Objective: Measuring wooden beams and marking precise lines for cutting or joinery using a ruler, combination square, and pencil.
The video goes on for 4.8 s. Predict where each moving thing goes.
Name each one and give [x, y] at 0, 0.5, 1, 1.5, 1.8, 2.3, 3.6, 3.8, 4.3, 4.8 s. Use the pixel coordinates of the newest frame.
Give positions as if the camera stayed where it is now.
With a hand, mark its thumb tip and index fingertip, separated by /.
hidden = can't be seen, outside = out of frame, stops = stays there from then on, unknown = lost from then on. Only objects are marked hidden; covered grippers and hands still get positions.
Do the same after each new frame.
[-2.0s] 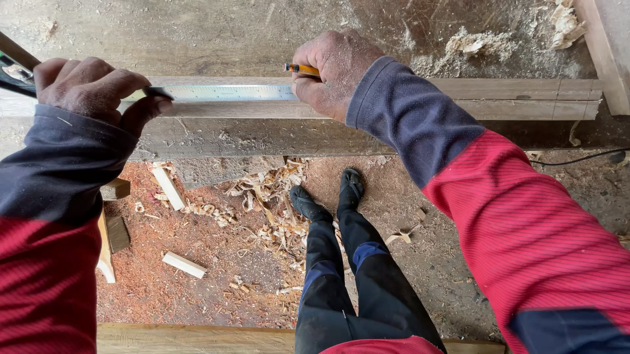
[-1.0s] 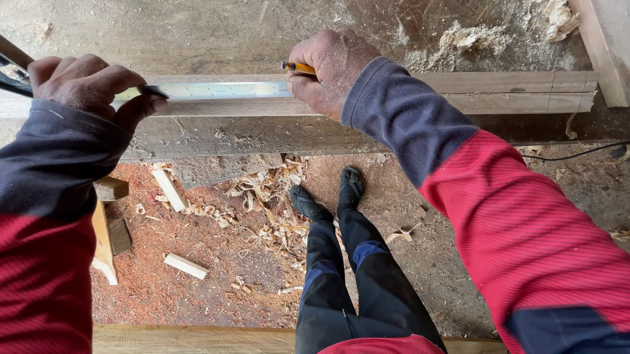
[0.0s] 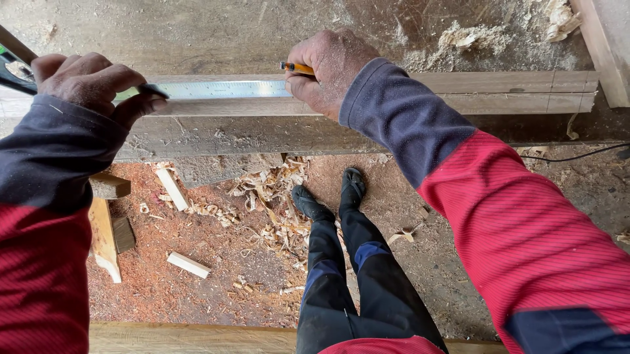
combination square with steel blade: [174, 90] [173, 92] [166, 97] [167, 98] [170, 98] [169, 99] [170, 99] [171, 98] [160, 98] [163, 94]
yellow pencil: [300, 69] [299, 70] [347, 55] [334, 107] [331, 109] [327, 122] [322, 117] [323, 118] [327, 117] [327, 114]
left hand: [156, 104]/[136, 94] [156, 107]/[134, 96] [153, 113]/[132, 101] [156, 113]/[138, 101] [156, 113]/[136, 105] [158, 116]/[136, 107] [158, 116]/[138, 101] [159, 113]/[137, 102] [146, 114]/[124, 105] [149, 107]/[126, 100]
right hand: [293, 85]/[297, 81] [292, 84]/[294, 80] outside/[303, 27] [306, 113]/[313, 107] [307, 116]/[310, 109] [308, 125]/[310, 124] [303, 121]/[302, 113] [304, 121]/[304, 112] [306, 118]/[308, 111] [308, 117]/[309, 110]

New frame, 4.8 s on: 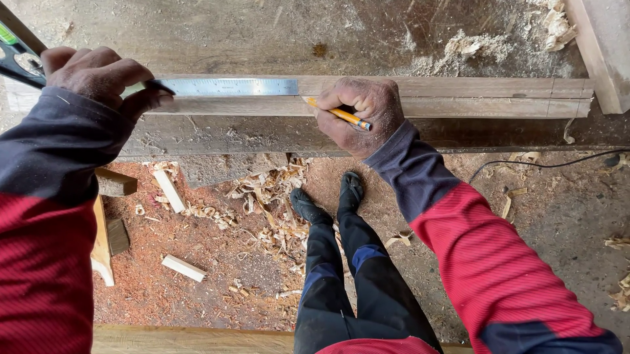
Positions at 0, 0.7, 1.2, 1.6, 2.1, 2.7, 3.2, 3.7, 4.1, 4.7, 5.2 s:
combination square with steel blade: [179, 88] [179, 90] [179, 92] [164, 76] [182, 94] [192, 95] stops
left hand: [165, 99]/[144, 91] [165, 103]/[147, 95] [168, 108]/[157, 100] [152, 94]/[149, 81] [172, 106]/[159, 103] [182, 106]/[163, 104] [181, 106]/[167, 103] [181, 107]/[164, 102] stops

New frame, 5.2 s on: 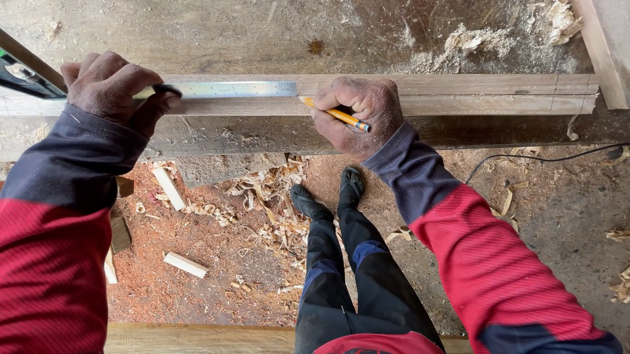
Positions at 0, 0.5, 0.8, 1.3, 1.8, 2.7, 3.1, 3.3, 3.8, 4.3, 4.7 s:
yellow pencil: [336, 113] [336, 113] [335, 113] [339, 110] [336, 110] [337, 111] [336, 111] [336, 111] [348, 97] [348, 96] [345, 102]
right hand: [317, 115]/[320, 110] [317, 113]/[320, 108] [316, 113]/[319, 109] [319, 110]/[321, 105] [317, 112]/[319, 105] [319, 111]/[320, 107] [318, 113]/[319, 107] [317, 111]/[318, 106] [325, 99]/[330, 94] [326, 97]/[332, 93] [322, 101]/[329, 99]

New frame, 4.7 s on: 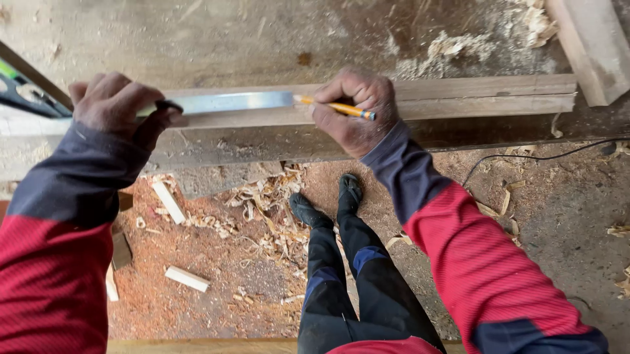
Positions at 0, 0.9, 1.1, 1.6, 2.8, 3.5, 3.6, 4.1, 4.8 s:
yellow pencil: [337, 107] [336, 106] [336, 107] [334, 108] [332, 110] [333, 112] [332, 111] [332, 113] [324, 116]
right hand: [315, 107]/[322, 105] [313, 110]/[319, 107] [312, 110]/[318, 106] [312, 112]/[318, 106] [312, 113]/[317, 110] [312, 116]/[316, 110] [312, 116]/[316, 111] [312, 117]/[316, 113] [308, 121]/[310, 117]

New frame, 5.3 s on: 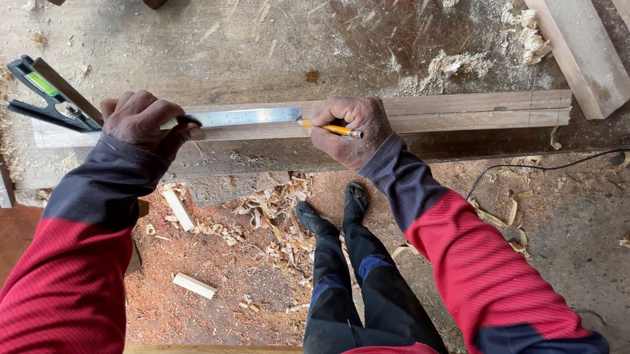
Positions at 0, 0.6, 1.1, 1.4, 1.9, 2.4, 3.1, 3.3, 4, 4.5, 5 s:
combination square with steel blade: [204, 119] [202, 122] [201, 121] [202, 120] [201, 121] [191, 121] [195, 120] stops
left hand: [195, 132]/[181, 124] [196, 136]/[181, 123] [191, 135]/[181, 125] [194, 135]/[179, 123] [191, 135]/[180, 126] [182, 134]/[170, 126] [187, 134]/[173, 125] stops

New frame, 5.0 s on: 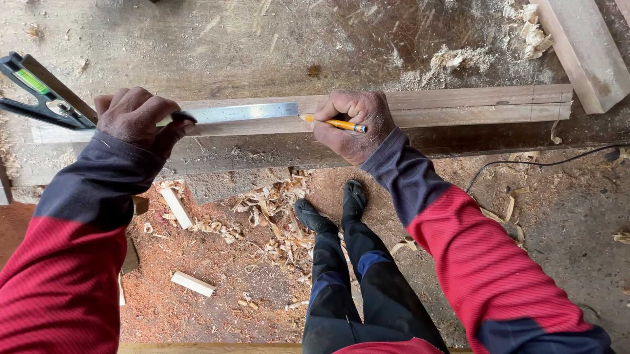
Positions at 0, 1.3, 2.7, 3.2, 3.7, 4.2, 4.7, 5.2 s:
combination square with steel blade: [199, 116] [192, 149] [275, 60] [277, 61] [275, 60] [269, 63] [269, 62] [269, 56]
yellow pencil: [335, 123] [286, 210] [296, 173] [297, 174] [298, 154] [298, 129] [290, 156] [290, 141]
left hand: [189, 129]/[177, 122] [210, 160]/[214, 160] [276, 120]/[268, 113] [279, 115]/[269, 109] [277, 109]/[270, 108] [271, 105]/[265, 102] [273, 102]/[270, 102] [274, 99]/[269, 92]
right hand: [318, 129]/[321, 125] [297, 219]/[281, 220] [264, 167]/[278, 188] [267, 166]/[278, 187] [279, 165]/[290, 189] [280, 126]/[291, 115] [275, 153]/[277, 136] [273, 138]/[278, 126]

